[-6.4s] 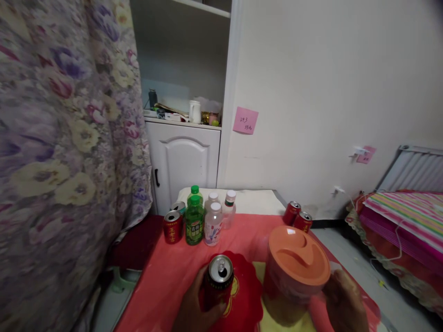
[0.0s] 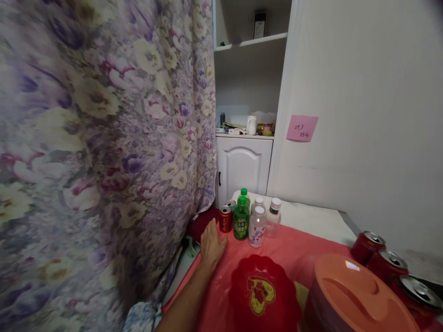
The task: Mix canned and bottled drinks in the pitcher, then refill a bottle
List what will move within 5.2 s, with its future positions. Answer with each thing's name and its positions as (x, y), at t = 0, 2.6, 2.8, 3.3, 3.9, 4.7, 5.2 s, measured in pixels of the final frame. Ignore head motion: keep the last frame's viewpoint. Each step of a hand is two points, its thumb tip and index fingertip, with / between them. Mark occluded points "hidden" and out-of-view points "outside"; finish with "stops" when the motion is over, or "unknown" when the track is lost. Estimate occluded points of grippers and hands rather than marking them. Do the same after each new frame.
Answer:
red can with silver top: (225, 219) outside outside (267, 302) (264, 292) (262, 295) (262, 290)
left hand: (224, 235)/(216, 219) outside/(260, 310) outside/(270, 304) (262, 330)/(264, 278) (261, 320)/(261, 270) (264, 326)/(266, 272) (260, 318)/(266, 268)

